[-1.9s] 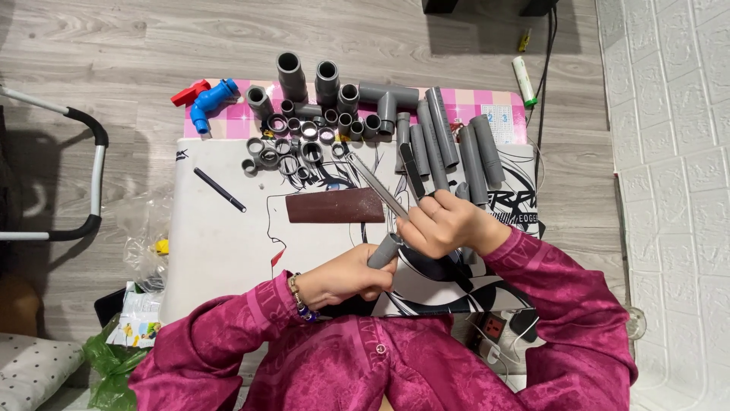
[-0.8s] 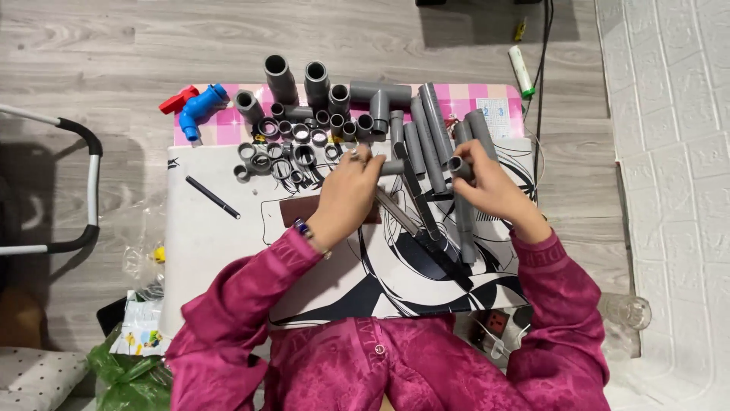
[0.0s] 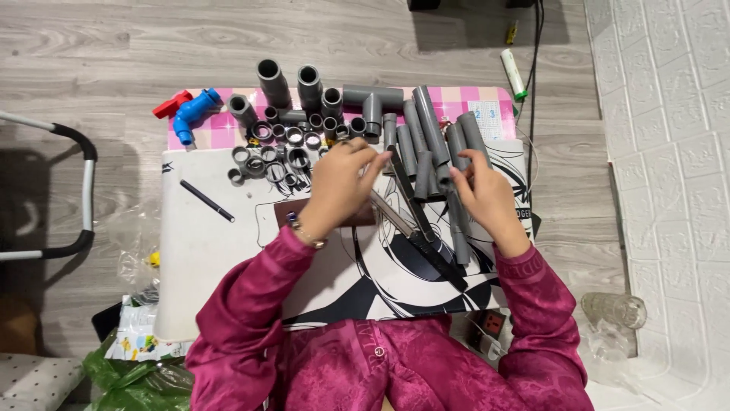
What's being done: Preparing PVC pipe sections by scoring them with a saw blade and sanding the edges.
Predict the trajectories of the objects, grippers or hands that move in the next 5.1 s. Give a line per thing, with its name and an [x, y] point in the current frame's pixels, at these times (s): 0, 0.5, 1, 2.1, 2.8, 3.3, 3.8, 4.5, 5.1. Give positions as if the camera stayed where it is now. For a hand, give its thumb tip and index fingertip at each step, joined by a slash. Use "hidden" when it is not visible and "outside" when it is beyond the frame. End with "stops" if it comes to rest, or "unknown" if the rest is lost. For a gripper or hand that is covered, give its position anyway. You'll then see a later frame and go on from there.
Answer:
long scissors with black handles: [415, 236] [408, 234] [402, 237] [486, 178] stops
left hand: [389, 158]/[383, 164] [352, 198]/[343, 159] [252, 190]/[279, 165] [231, 164]/[316, 132] [261, 122]/[336, 100] [375, 0]/outside [470, 44]/outside outside outside
right hand: [451, 172]/[461, 155] [420, 244]/[428, 238] [429, 270]/[436, 269] [519, 197]/[523, 192] [502, 188]/[512, 142] [508, 2]/[455, 2] [471, 36]/outside [463, 5]/outside outside

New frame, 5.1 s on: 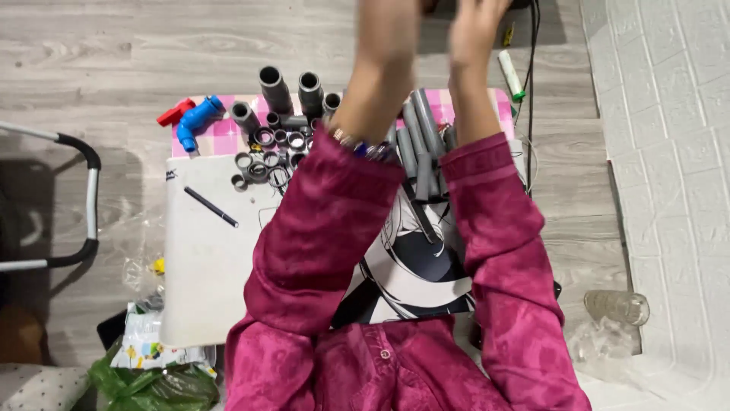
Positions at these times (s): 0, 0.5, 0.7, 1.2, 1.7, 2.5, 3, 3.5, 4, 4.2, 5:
short grey PVC pipe piece: [441, 180] [441, 180] [441, 180] [441, 180] [449, 176] [361, 217] [364, 220] [349, 199] [344, 192] [343, 192] [362, 210]
long grey PVC pipe with joint: [454, 222] [454, 222] [454, 222] [454, 222] [454, 222] [454, 222] [454, 222] [454, 222] [450, 213] [466, 199] [442, 153]
left hand: outside outside/[187, 1] [213, 67]/[180, 44] [307, 182]/[306, 171] [334, 204]/[335, 198] [358, 236]/[355, 212] [355, 236]/[355, 218] [340, 216]/[343, 198] [334, 206]/[336, 190] [333, 207]/[336, 190] [356, 229]/[353, 207]
right hand: outside [521, 69]/[506, 14] [487, 132]/[489, 115] [454, 181]/[448, 179] [456, 194]/[455, 176] [377, 205]/[358, 206] [368, 219]/[356, 210] [433, 207]/[428, 176] [451, 251]/[448, 234] [464, 241]/[462, 224] [369, 216]/[372, 189]

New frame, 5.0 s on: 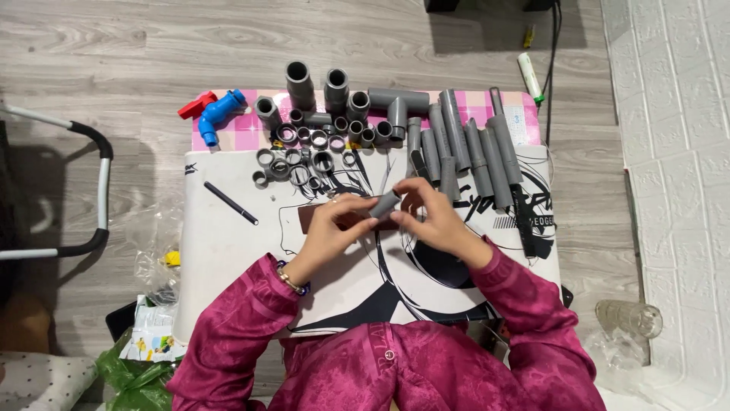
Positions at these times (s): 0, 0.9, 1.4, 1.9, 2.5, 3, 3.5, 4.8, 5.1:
short grey PVC pipe piece: [384, 205] [381, 208] [396, 217] [455, 176] [458, 174] [472, 164] [487, 197] [471, 205] [471, 205]
brown sandpaper strip: [347, 217] [347, 217] [347, 217] [349, 211] [350, 188] [347, 178] [337, 178] [168, 148] [154, 148]
flat dark metal file: [427, 180] [427, 180] [427, 180] [427, 180] [427, 180] [427, 180] [427, 180] [386, 210] [357, 224]
left hand: [377, 225]/[375, 202] [373, 229]/[356, 216] [372, 231]/[357, 215] [366, 227]/[363, 210] [356, 178]/[357, 177] [349, 178]/[352, 180] [340, 176]/[344, 178] [152, 155]/[160, 150] [137, 157]/[150, 153]
right hand: [393, 213]/[396, 184] [375, 212]/[382, 203] [385, 213]/[394, 209] [442, 173]/[447, 171] [446, 170]/[451, 170] [457, 164]/[462, 157] [474, 198]/[489, 191] [411, 215]/[418, 216] [389, 240]/[394, 241]

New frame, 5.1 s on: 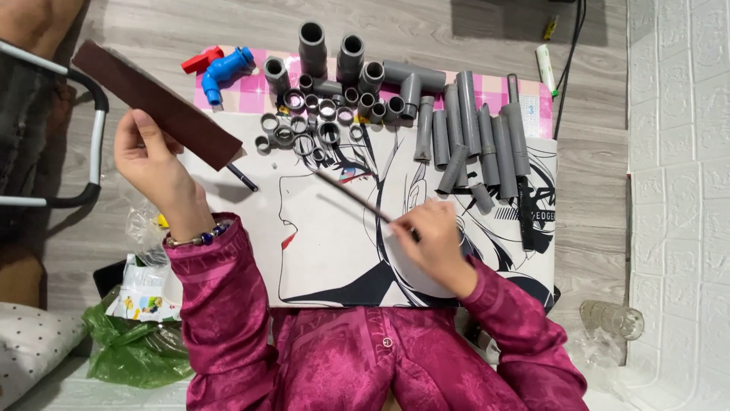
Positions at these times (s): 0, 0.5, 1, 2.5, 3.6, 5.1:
brown sandpaper strip: [157, 105] [140, 114] [143, 113] [200, 114] [359, 207] [354, 202]
flat dark metal file: [365, 204] [388, 186] [397, 182] [407, 197] [411, 178] [411, 178]
left hand: [139, 112]/[153, 109] [117, 124]/[132, 118] [121, 122]/[134, 115] [178, 117]/[187, 116] [376, 199]/[377, 189] [530, 312]/[536, 307]
right hand: [394, 225]/[399, 227] [407, 213]/[415, 218] [413, 197]/[421, 203] [428, 211]/[436, 215] [457, 168]/[462, 180] outside

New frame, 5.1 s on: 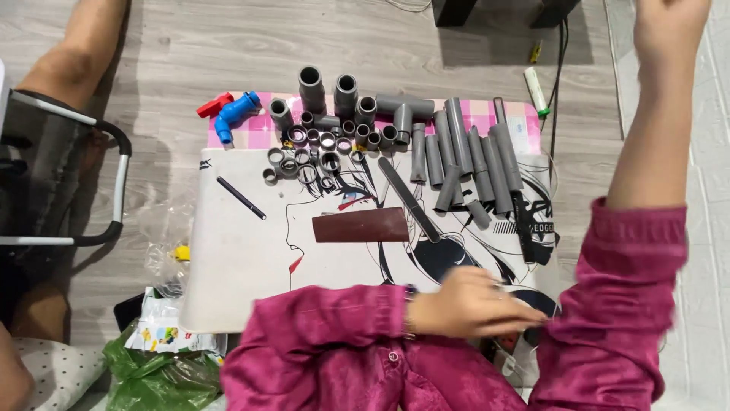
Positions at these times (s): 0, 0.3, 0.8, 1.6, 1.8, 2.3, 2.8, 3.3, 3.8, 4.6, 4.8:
short grey PVC pipe piece: [478, 213] [478, 213] [452, 214] [398, 212] [399, 219] hidden hidden hidden hidden [385, 220] hidden
left hand: [522, 313]/[526, 307] [347, 223]/[359, 214] [383, 235]/[385, 204] [380, 238]/[369, 218] [380, 240]/[370, 218] [378, 239]/[366, 220] [379, 241]/[364, 223] stops
right hand: [625, 6]/outside [500, 215]/[497, 199] [453, 228]/[456, 207] [394, 218]/[395, 198] [390, 221]/[393, 207] [374, 223]/[385, 222] [373, 223]/[382, 221] [372, 219]/[381, 219] [374, 229]/[385, 225] [380, 225]/[383, 216] [377, 228]/[382, 219]

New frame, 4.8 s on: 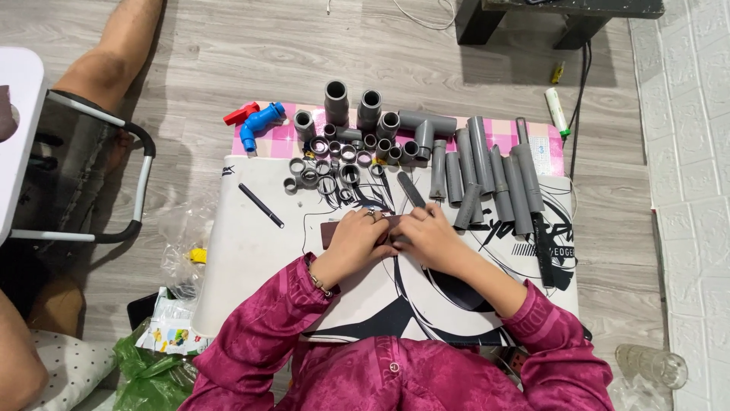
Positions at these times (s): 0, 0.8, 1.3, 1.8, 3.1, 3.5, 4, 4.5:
short grey PVC pipe piece: hidden hidden hidden hidden [405, 238] [565, 175] [408, 239] [399, 225]
right hand: [394, 241]/[400, 232] [391, 242]/[395, 233] [393, 240]/[399, 231] [393, 244]/[399, 235] [394, 241]/[400, 237] [586, 172]/[572, 117] [400, 244]/[401, 229] [400, 233]/[391, 232]

